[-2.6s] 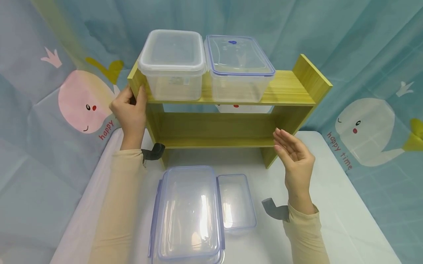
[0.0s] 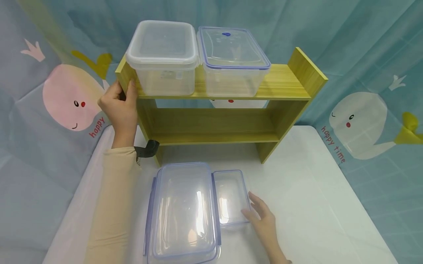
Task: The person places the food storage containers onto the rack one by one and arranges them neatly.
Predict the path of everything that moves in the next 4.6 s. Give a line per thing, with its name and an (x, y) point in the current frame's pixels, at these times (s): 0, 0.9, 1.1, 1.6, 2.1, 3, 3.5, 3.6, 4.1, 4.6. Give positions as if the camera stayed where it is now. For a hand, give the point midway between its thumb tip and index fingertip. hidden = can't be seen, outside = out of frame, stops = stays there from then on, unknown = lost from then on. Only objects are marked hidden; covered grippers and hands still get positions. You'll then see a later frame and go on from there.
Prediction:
small clear container with blue-rimmed lid: (231, 198) (231, 198) (231, 198) (232, 198) (232, 198) (236, 194) (239, 189) (239, 189) (243, 186) (247, 181)
right hand: (243, 203) (240, 205) (240, 207) (238, 212) (238, 213) (241, 209) (245, 205) (245, 204) (248, 202) (253, 199)

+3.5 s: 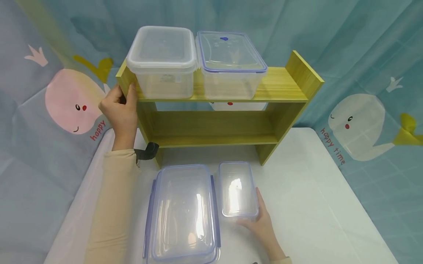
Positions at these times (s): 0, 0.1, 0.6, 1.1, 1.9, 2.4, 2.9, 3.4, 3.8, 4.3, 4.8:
small clear container with blue-rimmed lid: (238, 191) (238, 190) (241, 187) (245, 182) (253, 177) (258, 173) (261, 170) (264, 164) (270, 157) (278, 148) (284, 143)
right hand: (245, 206) (245, 206) (247, 203) (253, 201) (261, 198) (265, 198) (268, 194) (271, 188) (277, 183) (284, 177) (289, 172)

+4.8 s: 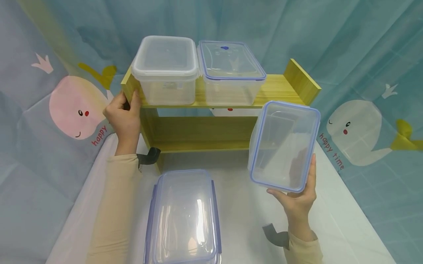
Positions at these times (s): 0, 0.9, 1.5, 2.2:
small clear container with blue-rimmed lid: (284, 147) (289, 136) (289, 122) (296, 105)
right hand: (288, 176) (293, 164) (297, 148) (306, 128)

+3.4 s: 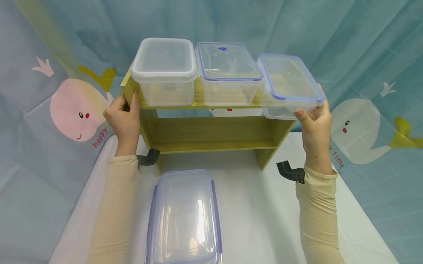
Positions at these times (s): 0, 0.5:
right hand: (307, 94) (300, 101)

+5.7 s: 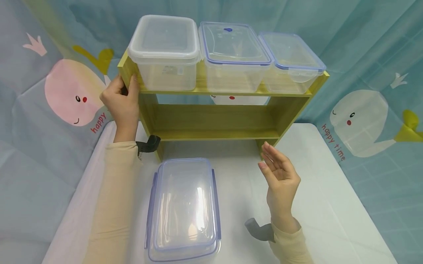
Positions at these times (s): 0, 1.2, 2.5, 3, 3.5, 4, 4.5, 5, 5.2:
medium shallow clear container with blue-rimmed lid: (185, 202) (185, 202) (185, 200) (186, 193) (184, 187) stops
right hand: (262, 156) (214, 197) (200, 227) (200, 219) (197, 211) (195, 210) (201, 207) (206, 204) (205, 206)

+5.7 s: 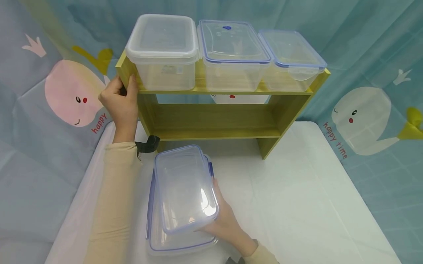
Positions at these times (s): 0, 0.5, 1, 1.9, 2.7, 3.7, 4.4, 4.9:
medium shallow clear container with blue-rimmed lid: (184, 188) (184, 186) (185, 187) (206, 175) (208, 140) (197, 126) (193, 123) (191, 121)
right hand: (199, 202) (197, 200) (198, 206) (224, 200) (221, 162) (209, 147) (206, 142) (203, 139)

